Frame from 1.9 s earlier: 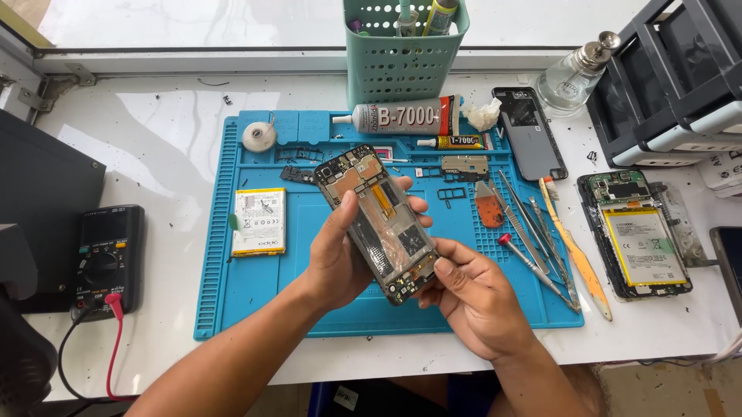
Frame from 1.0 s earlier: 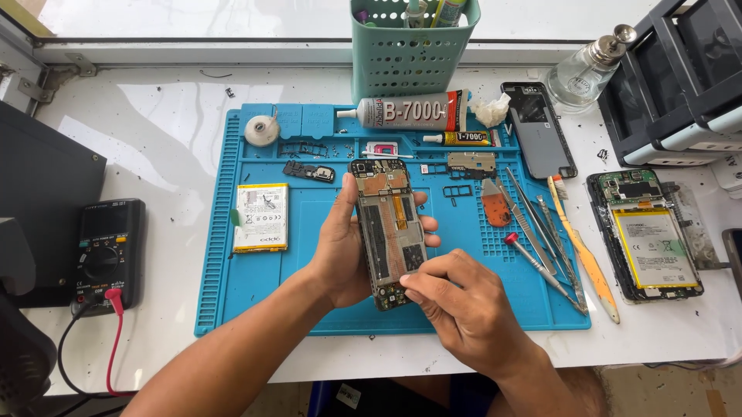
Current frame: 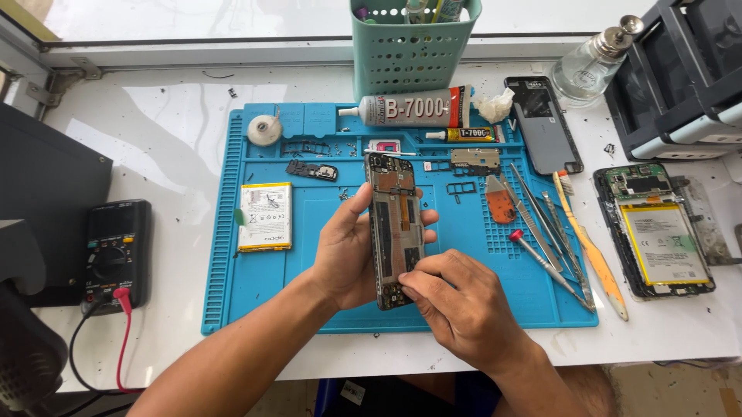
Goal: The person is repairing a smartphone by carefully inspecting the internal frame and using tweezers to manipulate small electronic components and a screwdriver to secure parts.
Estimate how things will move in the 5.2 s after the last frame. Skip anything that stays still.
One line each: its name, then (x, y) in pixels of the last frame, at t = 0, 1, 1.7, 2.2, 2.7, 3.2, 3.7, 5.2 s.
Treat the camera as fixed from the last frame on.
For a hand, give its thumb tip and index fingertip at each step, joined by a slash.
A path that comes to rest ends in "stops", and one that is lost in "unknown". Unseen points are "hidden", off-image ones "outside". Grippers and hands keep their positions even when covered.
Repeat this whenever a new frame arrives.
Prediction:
opened smartphone frame with copper ribbon cables: (397, 231) (391, 224) (390, 225) (396, 229) (397, 229) (402, 238) (405, 242) (416, 249)
left hand: (365, 184)/(420, 196) (358, 180)/(415, 192) (357, 180)/(413, 191) (364, 182)/(425, 200) (366, 184)/(423, 200) (386, 196)/(431, 225) (383, 192)/(437, 250) (411, 206)/(443, 254)
right hand: (407, 288)/(404, 277) (399, 272)/(397, 267) (399, 275)/(399, 267) (403, 278)/(400, 269) (396, 290)/(398, 281) (409, 288)/(394, 289) (394, 291)/(394, 280) (399, 291)/(398, 285)

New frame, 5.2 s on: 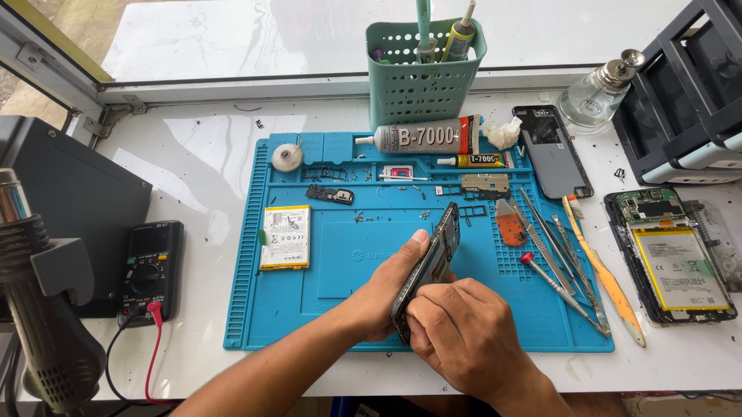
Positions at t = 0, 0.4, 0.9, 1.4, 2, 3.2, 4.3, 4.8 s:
opened smartphone frame with copper ribbon cables: (428, 270) (425, 264) (423, 260) (422, 260) (422, 261) (423, 262) (423, 261) (395, 229)
left hand: (423, 229)/(454, 276) (416, 228)/(454, 269) (413, 226)/(445, 263) (408, 225)/(444, 262) (410, 225)/(446, 262) (413, 226)/(444, 260) (415, 231)/(449, 257) (362, 198)/(427, 201)
right hand: (412, 310)/(410, 304) (410, 307)/(409, 301) (426, 309)/(423, 303) (429, 305)/(426, 301) (426, 305)/(421, 299) (429, 303)/(426, 304) (424, 310)/(419, 307) (424, 311)/(427, 286)

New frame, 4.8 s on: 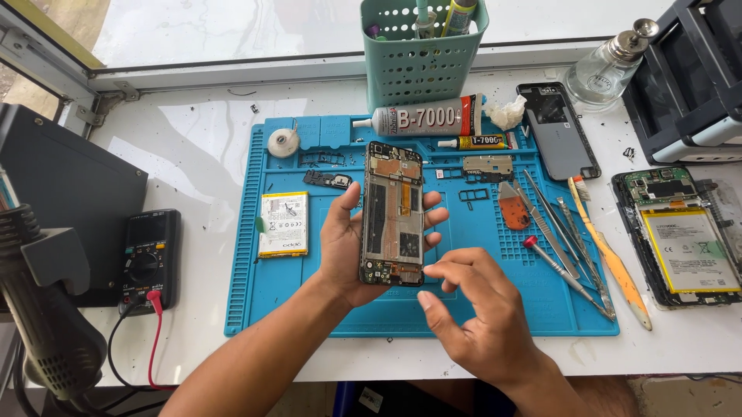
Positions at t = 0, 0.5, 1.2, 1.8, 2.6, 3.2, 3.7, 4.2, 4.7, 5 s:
long steel tweezers: (555, 225) (555, 225) (560, 227) (564, 232) (590, 222) (509, 285) (497, 292) (491, 290) stops
left hand: (358, 182)/(427, 184) (363, 188)/(433, 183) (358, 186)/(412, 174) (353, 188)/(419, 178) (359, 190)/(430, 184) (367, 189)/(446, 207) (372, 190)/(444, 207) (365, 192)/(444, 209) (366, 190)/(440, 201) (365, 189)/(428, 191)
right hand: (424, 297)/(426, 272) (410, 299)/(413, 278) (568, 250)/(567, 238) (570, 238)/(575, 229) (585, 240)/(569, 238) (474, 293)/(481, 286) (463, 299)/(473, 290) (462, 294)/(472, 290) (464, 290)/(474, 288) (466, 290)/(474, 289)

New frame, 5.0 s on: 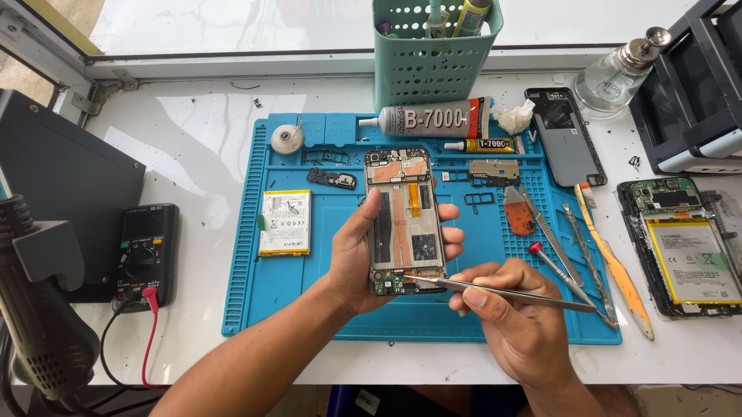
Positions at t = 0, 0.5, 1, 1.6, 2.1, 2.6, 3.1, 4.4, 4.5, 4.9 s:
long steel tweezers: (501, 293) (535, 303) (521, 297) (519, 298) (523, 301) (521, 301) (521, 301) (516, 303) stops
left hand: (375, 189)/(438, 193) (378, 189)/(443, 192) (379, 189)/(440, 190) (378, 188)/(439, 192) (378, 189)/(440, 192) (378, 189)/(442, 195) (379, 188)/(441, 195) (367, 187)/(441, 191) (366, 186)/(445, 198) (373, 189)/(454, 221)
right hand: (474, 295)/(482, 293) (496, 303)/(505, 300) (488, 300)/(497, 296) (488, 302)/(497, 297) (490, 303)/(500, 297) (487, 305)/(497, 299) (489, 305)/(498, 300) (481, 306)/(490, 303) (481, 309)/(489, 303) (472, 313)/(464, 301)

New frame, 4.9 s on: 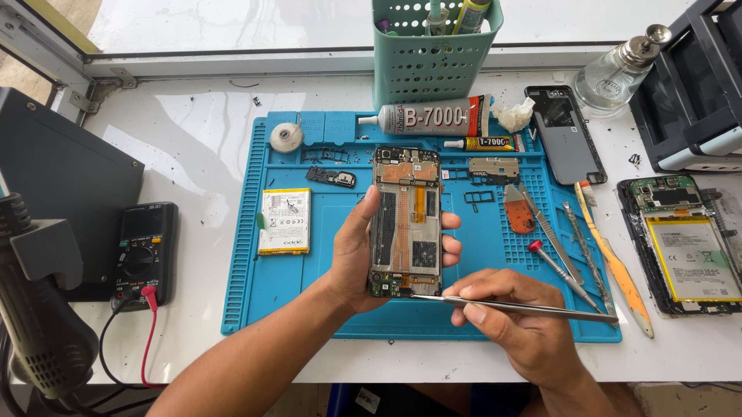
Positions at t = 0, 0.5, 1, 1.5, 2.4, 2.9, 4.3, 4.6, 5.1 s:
long steel tweezers: (515, 307) (514, 313) (512, 309) (511, 305) (508, 313) (504, 325) (504, 325) (504, 325) (511, 330)
left hand: (372, 187)/(453, 219) (383, 191)/(450, 206) (371, 186)/(451, 216) (367, 186)/(433, 193) (362, 184)/(425, 188) (363, 185)/(431, 195) stops
right hand: (471, 311)/(463, 299) (462, 320)/(462, 307) (461, 313)/(460, 299) (463, 307)/(461, 293) (455, 310)/(457, 297) (454, 314)/(457, 300) (452, 310)/(454, 296) (454, 312)/(454, 299) (456, 315)/(459, 301)

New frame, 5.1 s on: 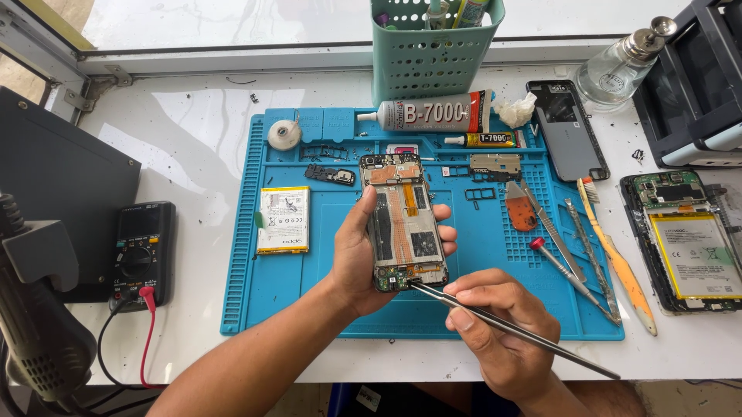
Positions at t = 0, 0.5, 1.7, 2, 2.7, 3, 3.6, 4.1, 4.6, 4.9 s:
opened smartphone frame with copper ribbon cables: (402, 222) (405, 223) (417, 231) (416, 233) (406, 225) (405, 225) (402, 224) (409, 227) stops
long steel tweezers: (514, 330) (506, 340) (463, 333) (460, 327) (451, 324) (442, 322) (438, 321) (450, 318) (455, 317) (456, 317)
left hand: (369, 187)/(433, 192) (375, 188)/(438, 196) (395, 200)/(445, 211) (395, 198)/(443, 211) (382, 193)/(430, 198) (381, 192)/(432, 201) (377, 192)/(431, 203) (385, 194)/(431, 202) (388, 194)/(437, 203) (389, 194)/(438, 207)
right hand: (458, 315)/(460, 301) (476, 320)/(465, 309) (432, 291)/(433, 274) (433, 286)/(433, 272) (420, 279)/(425, 266) (421, 274)/(423, 264) (423, 269)/(426, 268) (433, 275)/(436, 272) stops

